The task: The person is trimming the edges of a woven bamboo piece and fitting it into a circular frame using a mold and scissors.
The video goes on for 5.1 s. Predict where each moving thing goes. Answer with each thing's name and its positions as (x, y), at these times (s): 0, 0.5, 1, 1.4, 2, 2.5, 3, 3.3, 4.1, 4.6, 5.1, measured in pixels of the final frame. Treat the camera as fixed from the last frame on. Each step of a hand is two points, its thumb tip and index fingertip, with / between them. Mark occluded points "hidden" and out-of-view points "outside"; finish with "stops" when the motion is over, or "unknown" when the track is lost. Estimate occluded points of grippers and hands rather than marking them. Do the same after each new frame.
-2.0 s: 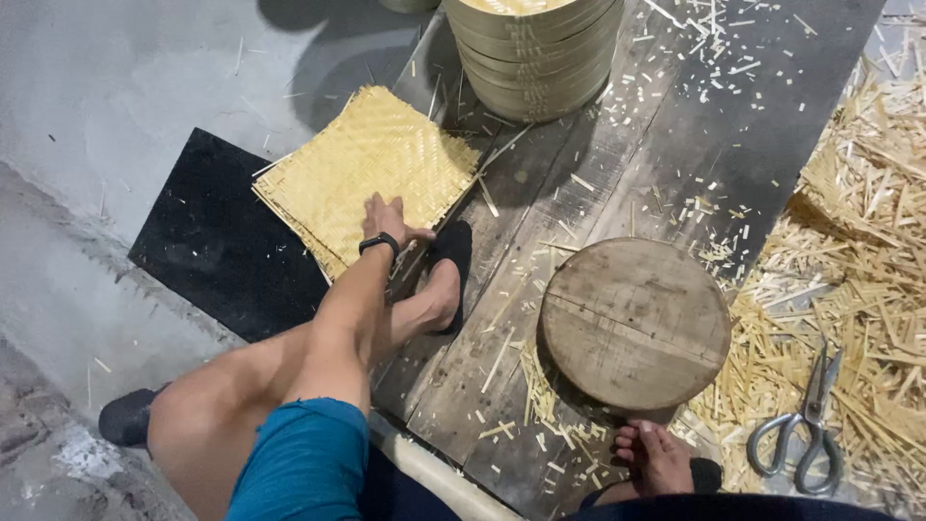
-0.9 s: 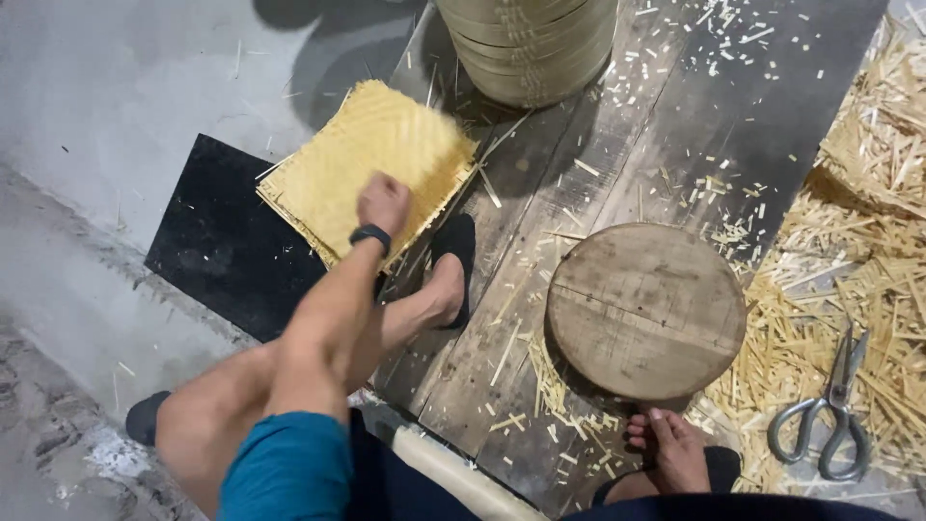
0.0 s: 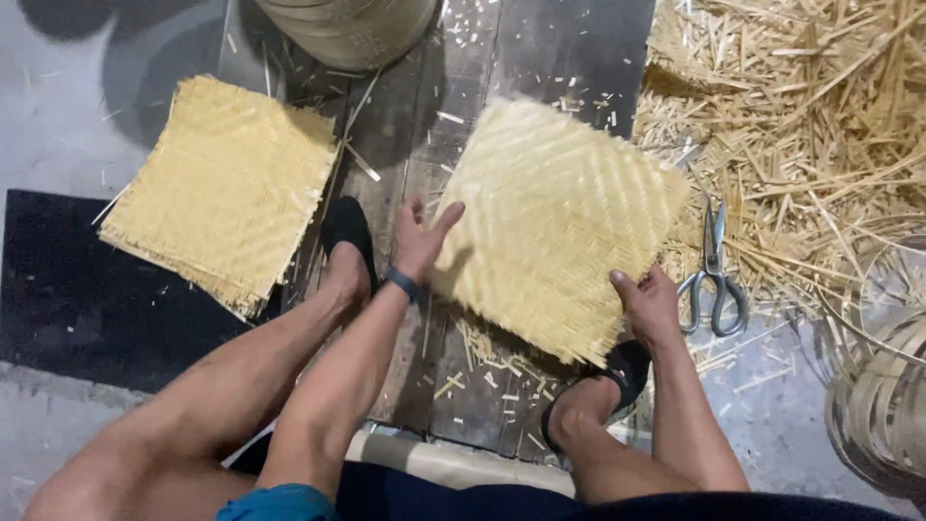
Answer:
woven bamboo mat: (557, 229) (542, 238) (595, 219) (544, 225) (533, 238) (539, 285) stops
thin bamboo hoop: hidden hidden hidden hidden outside outside (708, 454) (669, 452) (670, 185) (593, 222) (588, 264)
left hand: (463, 214)/(423, 197) (461, 213)/(448, 192) (510, 277)/(518, 268) (457, 235)/(445, 219) (456, 234)/(416, 204) (716, 299)/(744, 245) (655, 220)/(621, 319) (615, 241)/(589, 315) (600, 329)/(588, 282) (457, 171)/(466, 196) (492, 165)/(478, 199)
right hand: (612, 275)/(621, 270) (602, 269)/(650, 250) (540, 291)/(552, 268) (527, 289)/(536, 247) outside outside (643, 319)/(685, 266) (625, 308)/(656, 315) (876, 247)/(878, 199) (747, 273)/(740, 233) (761, 274)/(743, 245)

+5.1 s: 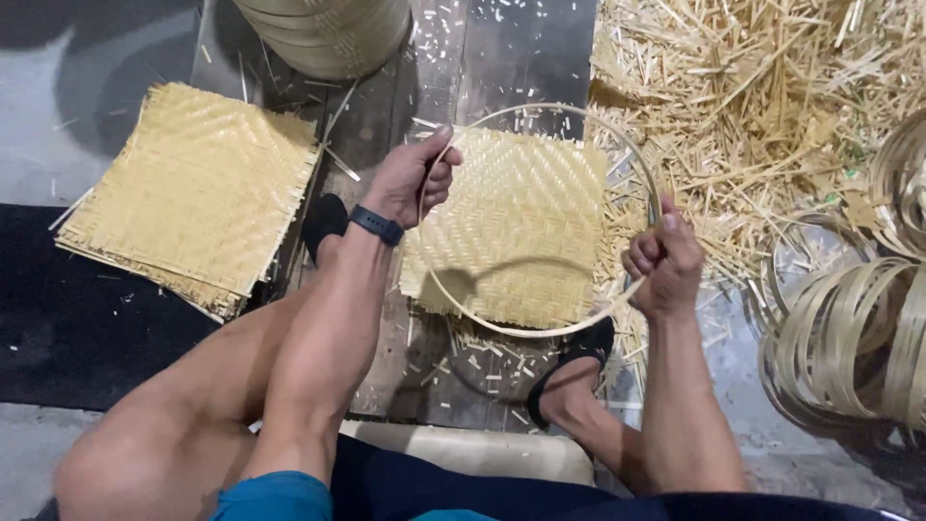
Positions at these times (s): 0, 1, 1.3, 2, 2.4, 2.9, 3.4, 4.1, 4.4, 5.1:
woven bamboo mat: (506, 229) (506, 229) (506, 229) (506, 229) (574, 196) (537, 203) (508, 207) (489, 232) stops
thin bamboo hoop: (538, 220) (493, 209) (495, 214) (496, 231) (535, 230) (510, 221) (501, 217) (490, 233) (490, 233) hidden
left hand: (448, 129)/(436, 161) (405, 214)/(399, 202) (414, 218)/(408, 209) (413, 228)/(409, 220) (537, 147)/(531, 138) (515, 135)/(504, 142) (493, 142)/(482, 150) (393, 186)/(394, 184) (393, 182)/(384, 199) (401, 178)/(428, 189)
right hand: (675, 218)/(660, 197) (572, 220)/(581, 205) (569, 223)/(578, 218) (579, 240)/(579, 244) (466, 308)/(484, 252) (534, 152)/(531, 154) (564, 167)/(555, 194) (637, 226)/(635, 212) (634, 241)/(638, 245) (589, 236)/(562, 238)

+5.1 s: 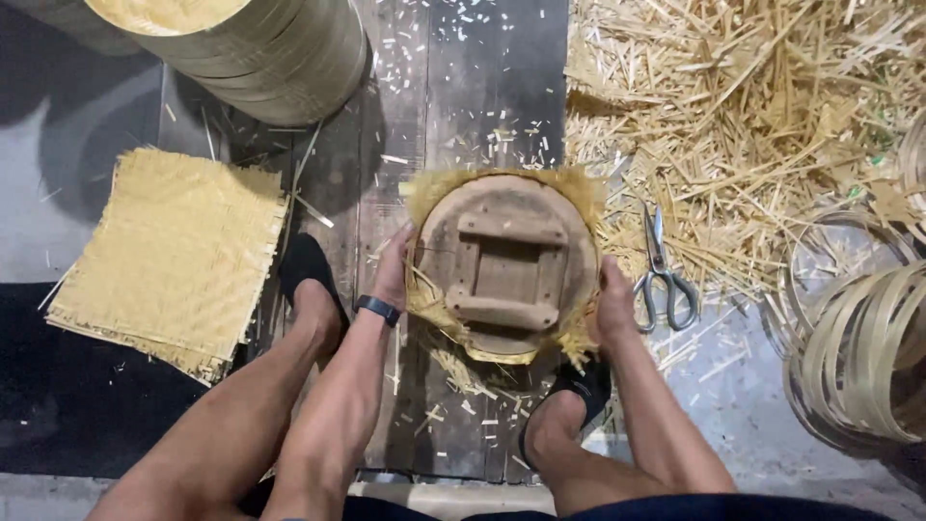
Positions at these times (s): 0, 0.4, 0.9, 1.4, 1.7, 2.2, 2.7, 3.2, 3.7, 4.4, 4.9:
woven bamboo mat: (502, 265) (497, 278) (503, 272) (506, 280) (503, 285) (494, 286) (490, 272) (496, 285) (491, 287) (497, 282) (490, 280)
round wooden mold: (505, 265) (498, 276) (500, 271) (506, 280) (503, 283) (495, 283) (489, 270) (497, 285) (492, 287) (498, 282) (490, 280)
large metal scissors: (660, 271) (653, 266) (615, 291) (593, 263) (588, 259) (596, 259) (599, 257) (570, 245) (605, 287) (568, 244) (572, 257)
left hand: (400, 223)/(432, 226) (523, 240)/(454, 240) (548, 292)/(512, 232) (540, 320)/(536, 249) (525, 336)/(548, 266) (497, 339)/(545, 285) (531, 315)/(505, 255) (511, 338)/(517, 272) (484, 322)/(521, 292) (526, 332)/(529, 259) (513, 338)/(530, 266)
right hand: (613, 257)/(585, 258) (634, 303)/(679, 280) (608, 317)/(630, 298) (595, 282)/(629, 268) (595, 277)/(631, 267) (607, 276)/(629, 265) (621, 280)/(630, 270) (593, 273)/(630, 253) (611, 268)/(623, 255) (601, 258)/(613, 240) (590, 283)/(612, 268)

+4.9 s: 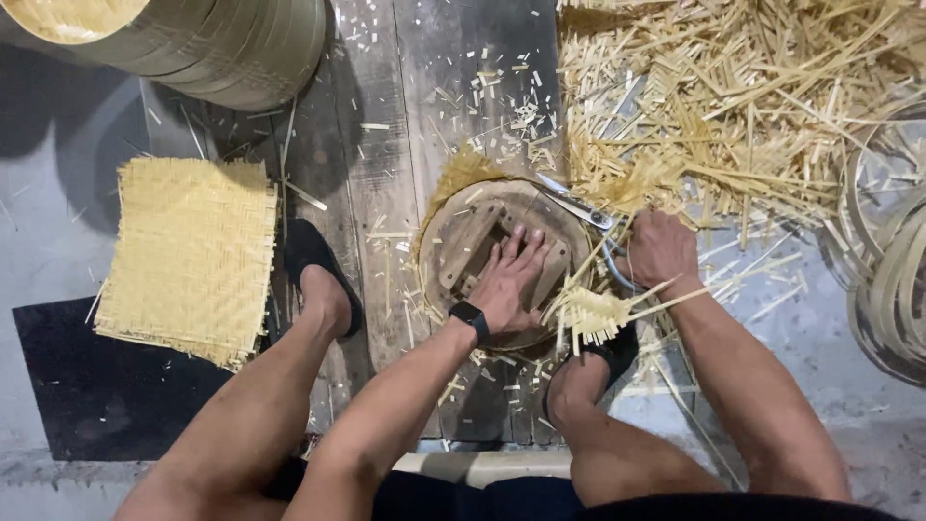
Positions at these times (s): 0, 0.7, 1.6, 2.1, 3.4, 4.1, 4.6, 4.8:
woven bamboo mat: (503, 262) (503, 261) (517, 260) (516, 271) (500, 289) (514, 282) (512, 284) (508, 274)
round wooden mold: (503, 262) (503, 261) (517, 260) (516, 271) (499, 292) (515, 284) (510, 287) (504, 276)
thin bamboo hoop: (503, 262) (503, 261) (517, 260) (516, 271) (500, 289) (514, 282) (512, 284) (508, 274)
large metal scissors: (598, 221) (592, 209) (600, 212) (616, 222) (774, 171) (681, 252) stops
pile of bamboo trimmings: (723, 101) (723, 101) (723, 101) (723, 101) (779, 57) (756, 73) stops
left hand: (537, 318)/(545, 242) (577, 266)/(514, 234) (551, 328)/(544, 260) (502, 343)/(541, 288) (515, 381)/(555, 348) (553, 196)/(541, 194) (491, 194)/(481, 197) (449, 219)/(443, 216)
right hand: (622, 249)/(647, 228) (632, 225)/(648, 211) (633, 237)/(658, 210) (632, 237)/(635, 206) (753, 175)/(808, 181) (588, 274)/(589, 276) (587, 290)/(595, 292) (584, 291)/(589, 300)

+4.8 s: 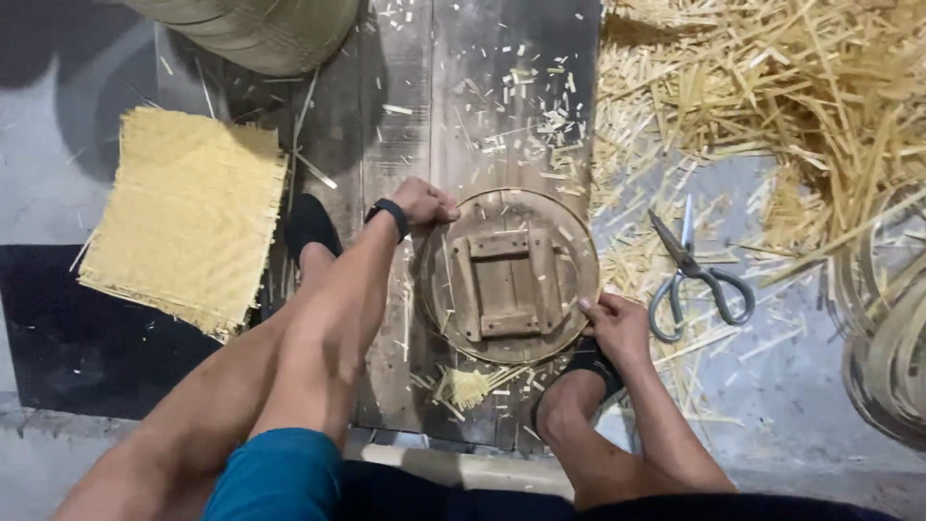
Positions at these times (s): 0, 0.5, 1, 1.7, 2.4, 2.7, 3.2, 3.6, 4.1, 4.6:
woven bamboo mat: (508, 275) (524, 242) (517, 240) (423, 130) (488, 210) (525, 170) outside outside outside hidden
round wooden mold: (508, 278) (523, 244) (515, 243) (587, 297) (530, 266) (506, 252) stops
thin bamboo hoop: (508, 275) (523, 243) (515, 242) (414, 132) (480, 213) (513, 176) outside outside hidden hidden
woven bamboo mat: (185, 217) (185, 217) (185, 217) (185, 217) (185, 217) (185, 217) (185, 217) (185, 217) (203, 213) (241, 219)
left hand: (453, 211)/(448, 207) (465, 307)/(464, 296) (463, 295)/(444, 273) (294, 99)/(318, 110) (529, 282)/(519, 254) (464, 271)/(478, 252) outside (233, 16)/outside (268, 237)/(268, 240) (171, 231)/(183, 226)
right hand: (581, 301)/(585, 311) (591, 298)/(590, 301) (584, 269)/(610, 246) (623, 250)/(587, 227) (584, 329)/(589, 320) (594, 329)/(601, 325) unknown

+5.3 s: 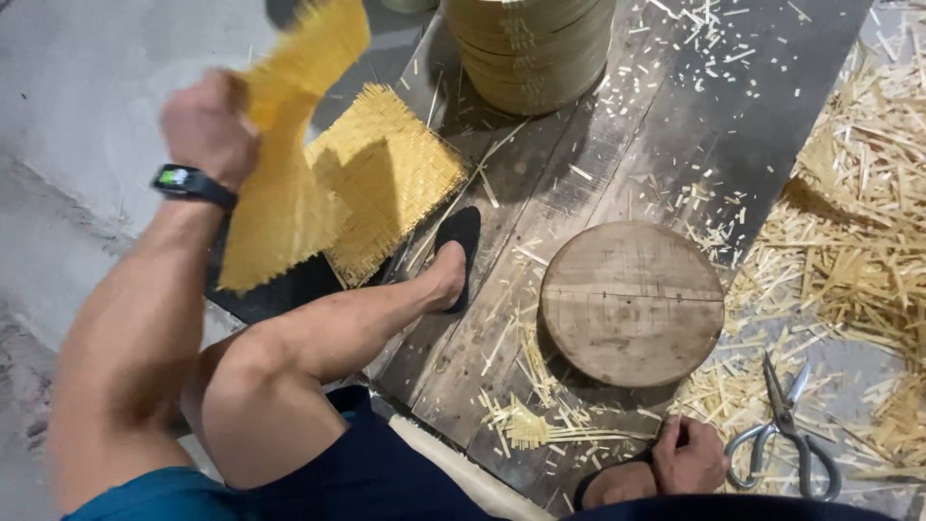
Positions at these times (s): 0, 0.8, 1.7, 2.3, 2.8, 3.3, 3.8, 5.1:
woven bamboo mat: (289, 145) (628, 308) (685, 324) (623, 296) (602, 295) (651, 307) stops
woven bamboo mat: (289, 217) (327, 126) stops
thin bamboo hoop: hidden hidden hidden hidden outside (849, 265) (683, 294) (634, 309)
left hand: (226, 104)/(238, 94) (574, 401)/(589, 383) (620, 356)/(619, 356) (552, 275)/(539, 266) (539, 257)/(510, 207) (646, 189)/(679, 205) (581, 206)/(586, 226) (550, 229)/(549, 246)
right hand: (673, 418)/(681, 423) (692, 379)/(694, 377) (614, 344)/(631, 308) (679, 356)/(717, 327) outside (803, 442)/(811, 404) (834, 351)/(828, 317) (740, 335)/(740, 314)

